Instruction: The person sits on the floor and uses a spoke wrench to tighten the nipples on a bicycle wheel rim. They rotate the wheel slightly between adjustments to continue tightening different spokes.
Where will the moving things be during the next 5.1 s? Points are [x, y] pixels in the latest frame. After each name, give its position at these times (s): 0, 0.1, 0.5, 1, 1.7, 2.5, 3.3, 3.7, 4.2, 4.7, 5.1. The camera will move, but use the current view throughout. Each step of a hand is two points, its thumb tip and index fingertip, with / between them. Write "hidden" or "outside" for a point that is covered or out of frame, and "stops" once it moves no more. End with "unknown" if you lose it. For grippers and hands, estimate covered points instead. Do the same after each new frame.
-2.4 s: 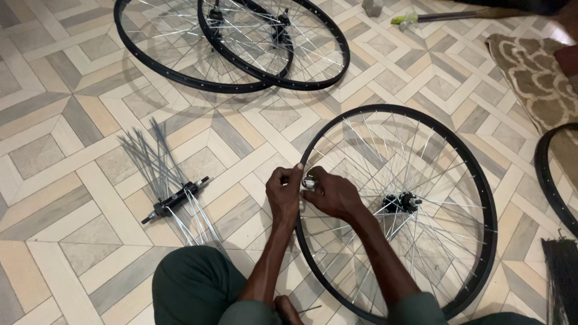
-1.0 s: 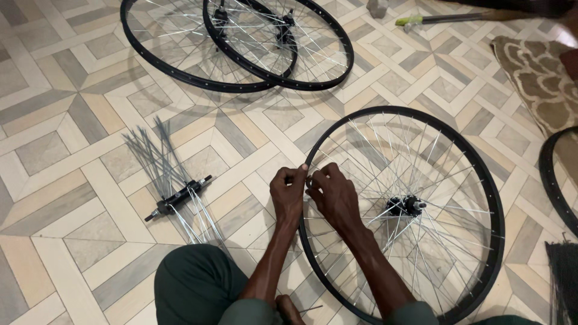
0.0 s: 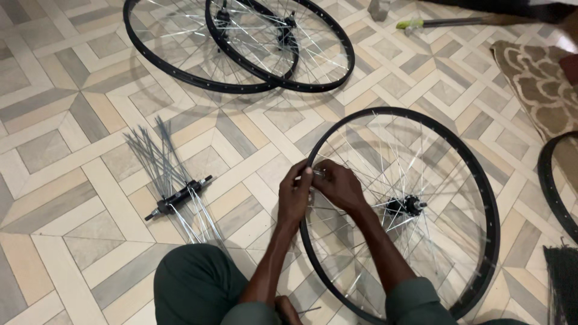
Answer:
small round metal spoke wrench: [319, 173] [319, 170] [316, 174] [320, 175] [320, 176] [322, 172] [319, 174] [326, 191] [318, 177] stops
right hand: [310, 177]/[317, 170] [313, 179]/[319, 167] [313, 180]/[321, 179] [314, 184]/[322, 168] [316, 182]/[325, 178] [317, 181]/[324, 167] [318, 184]/[328, 176] [319, 200]/[325, 184] [315, 178]/[327, 179] [316, 179]/[326, 174] [317, 180]/[328, 178]

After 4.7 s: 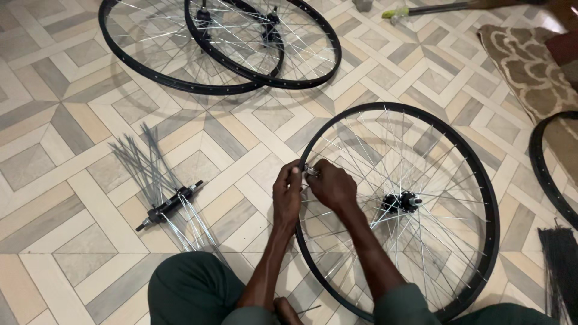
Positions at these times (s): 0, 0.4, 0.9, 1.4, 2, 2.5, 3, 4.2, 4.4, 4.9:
right hand: [309, 176]/[318, 170] [310, 177]/[321, 175] [308, 181]/[320, 173] [306, 177]/[317, 165] [311, 171]/[323, 163] [307, 173]/[315, 171] [316, 162]/[316, 169] [306, 190]/[309, 172] [307, 170]/[312, 168] [305, 172]/[312, 168]

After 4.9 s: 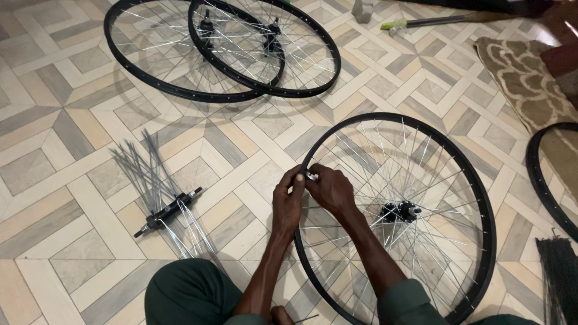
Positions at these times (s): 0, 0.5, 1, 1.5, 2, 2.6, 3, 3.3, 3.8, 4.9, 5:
right hand: [305, 180]/[312, 176] [305, 181]/[314, 177] [307, 181]/[315, 177] [306, 179]/[315, 174] [306, 179]/[315, 175] [308, 183]/[318, 172] [305, 176]/[314, 176] [310, 177]/[322, 168] [308, 182]/[323, 171] [309, 182]/[318, 182] [314, 177]/[322, 175]

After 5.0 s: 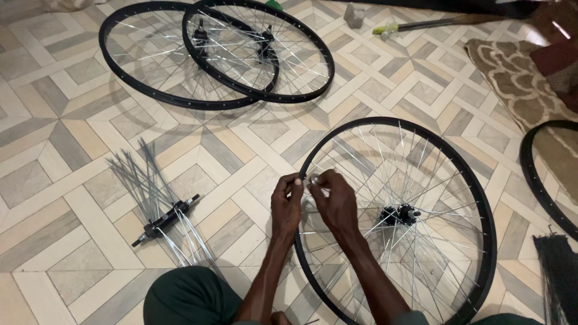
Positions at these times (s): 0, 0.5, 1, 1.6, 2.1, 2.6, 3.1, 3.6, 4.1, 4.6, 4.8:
small round metal spoke wrench: [314, 180] [309, 196] [308, 195] [310, 181] [309, 178] [312, 178] [312, 177] [313, 178] [309, 175] [313, 190] [309, 190]
left hand: [299, 180]/[303, 180] [298, 180]/[302, 180] [295, 179]/[304, 181] [302, 182]/[304, 172] [296, 181]/[300, 173] [298, 181]/[301, 175] [298, 181]/[302, 174] [299, 182]/[302, 175] [299, 181]/[303, 175] [294, 178]/[296, 191] [294, 179]/[294, 194]
right hand: [310, 182]/[318, 180] [306, 204]/[311, 193] [303, 202]/[312, 192] [305, 182]/[317, 180] [305, 187]/[314, 179] [304, 188]/[318, 175] [304, 187]/[317, 173] [312, 180]/[316, 176] [306, 186]/[316, 181] [312, 198]/[313, 185] [308, 197]/[308, 179]

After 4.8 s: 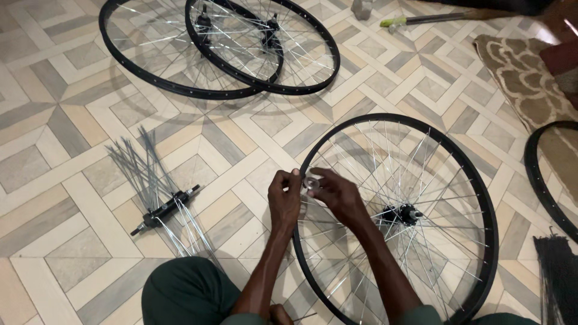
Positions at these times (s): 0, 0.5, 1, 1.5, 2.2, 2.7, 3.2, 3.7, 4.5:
small round metal spoke wrench: [312, 182] [310, 187] [309, 167] [311, 170] [314, 171] [313, 174] [314, 174] [314, 174] [310, 193]
left hand: [297, 171]/[296, 186] [299, 171]/[300, 182] [304, 175]/[301, 163] [300, 172]/[300, 166] [301, 174]/[303, 168] [303, 176]/[303, 171] [303, 175]/[304, 171] [302, 175]/[304, 172] [299, 170]/[299, 186]
right hand: [311, 189]/[311, 171] [307, 196]/[317, 177] [304, 177]/[314, 167] [303, 179]/[314, 165] [307, 176]/[315, 169] [311, 179]/[316, 172] [308, 178]/[315, 172] [305, 177]/[313, 172] [314, 196]/[309, 177]

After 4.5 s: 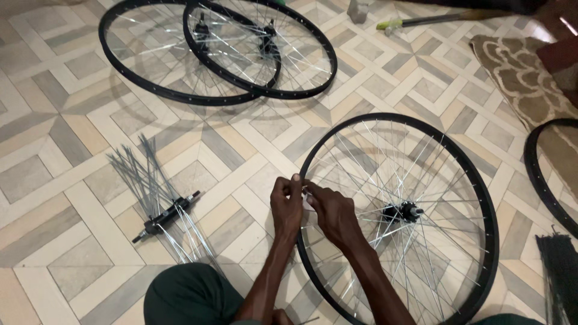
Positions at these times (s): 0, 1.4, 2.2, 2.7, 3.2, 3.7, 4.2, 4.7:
small round metal spoke wrench: [308, 197] [306, 192] [306, 190] [305, 191] [307, 190] [308, 191] [312, 177] [312, 169]
left hand: [297, 174]/[297, 190] [295, 174]/[297, 189] [294, 176]/[297, 192] [291, 174]/[296, 188] [292, 173]/[296, 188] [293, 173]/[296, 188] [299, 179]/[301, 174] [298, 179]/[302, 176]
right hand: [312, 200]/[307, 182] [302, 199]/[309, 187] [308, 194]/[313, 186] [305, 198]/[310, 191] [301, 199]/[309, 187] [303, 201]/[311, 187] [304, 179]/[313, 173] [319, 160]/[317, 168]

